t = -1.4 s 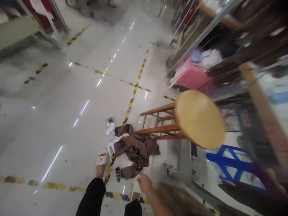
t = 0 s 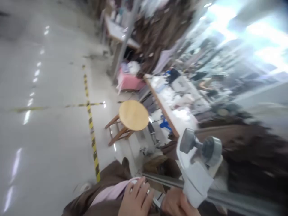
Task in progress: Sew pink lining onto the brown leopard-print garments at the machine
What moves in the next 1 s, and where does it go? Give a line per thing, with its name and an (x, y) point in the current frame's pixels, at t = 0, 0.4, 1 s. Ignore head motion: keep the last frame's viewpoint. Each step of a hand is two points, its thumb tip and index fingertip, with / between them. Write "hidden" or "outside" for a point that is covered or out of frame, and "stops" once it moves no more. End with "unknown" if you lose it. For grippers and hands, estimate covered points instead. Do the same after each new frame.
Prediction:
left hand: (149, 202)/(156, 189) outside unknown

